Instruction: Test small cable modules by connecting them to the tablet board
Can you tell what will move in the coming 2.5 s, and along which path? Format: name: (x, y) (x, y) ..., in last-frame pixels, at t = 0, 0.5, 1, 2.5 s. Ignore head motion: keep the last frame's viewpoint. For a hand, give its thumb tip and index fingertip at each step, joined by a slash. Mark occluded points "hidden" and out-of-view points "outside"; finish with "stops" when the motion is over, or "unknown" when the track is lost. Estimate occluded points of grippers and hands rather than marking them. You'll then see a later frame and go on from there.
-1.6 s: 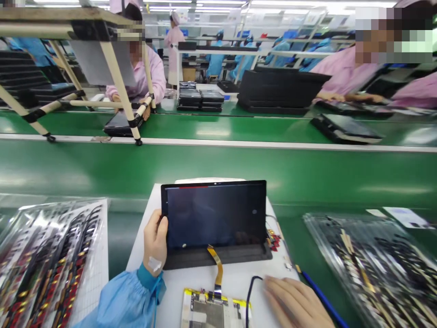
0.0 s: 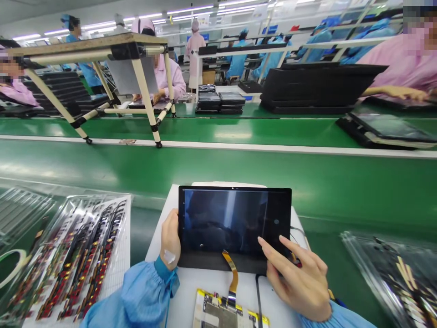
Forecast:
left hand: (177, 210)/(187, 213) (172, 212)/(172, 208) outside outside
right hand: (270, 252)/(257, 244) (274, 252)/(262, 248) (273, 251)/(264, 245) (262, 262)/(249, 255)

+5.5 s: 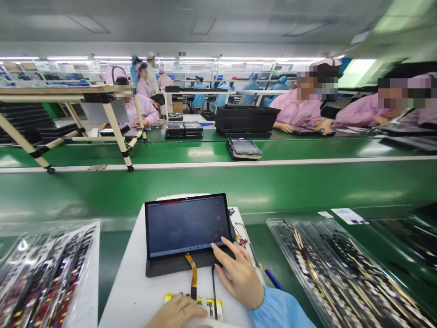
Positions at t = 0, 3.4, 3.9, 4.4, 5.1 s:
white foam block: (208, 323) (270, 318) stops
black flex cable module: (214, 286) outside (302, 261) hidden hidden
black flex cable module: hidden hidden hidden (329, 283) (221, 297)
right hand: (223, 262)/(213, 253) (327, 321)/(309, 299) (304, 262)/(299, 256) (339, 293)/(337, 276) outside

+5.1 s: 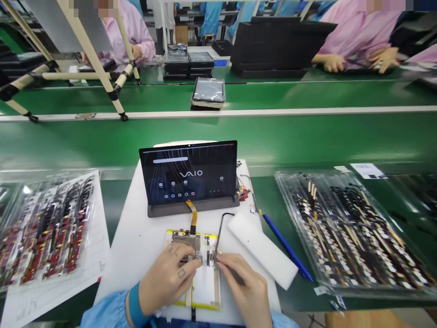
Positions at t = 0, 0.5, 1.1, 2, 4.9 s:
white foam block: (263, 250) (263, 250) (263, 250) (263, 250) (225, 247)
black flex cable module: (219, 233) (215, 233) (215, 234) (213, 232) (212, 224)
left hand: (191, 264)/(202, 263) (195, 264)/(207, 262) (201, 274)/(212, 263) (197, 269)/(211, 259) (198, 261)/(204, 238)
right hand: (223, 263)/(215, 260) (222, 264)/(213, 263) (222, 264)/(213, 263) (221, 266)/(209, 261) (223, 174)/(227, 151)

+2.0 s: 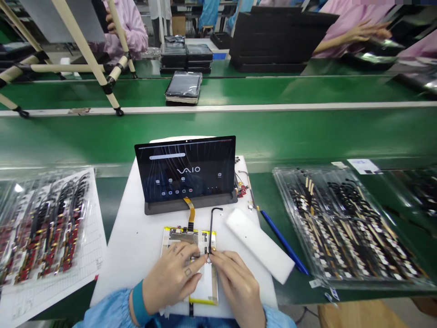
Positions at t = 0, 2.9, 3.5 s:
white foam block: (259, 245) (223, 243) (223, 252)
left hand: (195, 265)/(209, 255) (195, 258)/(201, 234) (190, 258)/(202, 240)
right hand: (219, 262)/(207, 258) (220, 170)/(224, 147) (224, 204)/(219, 207)

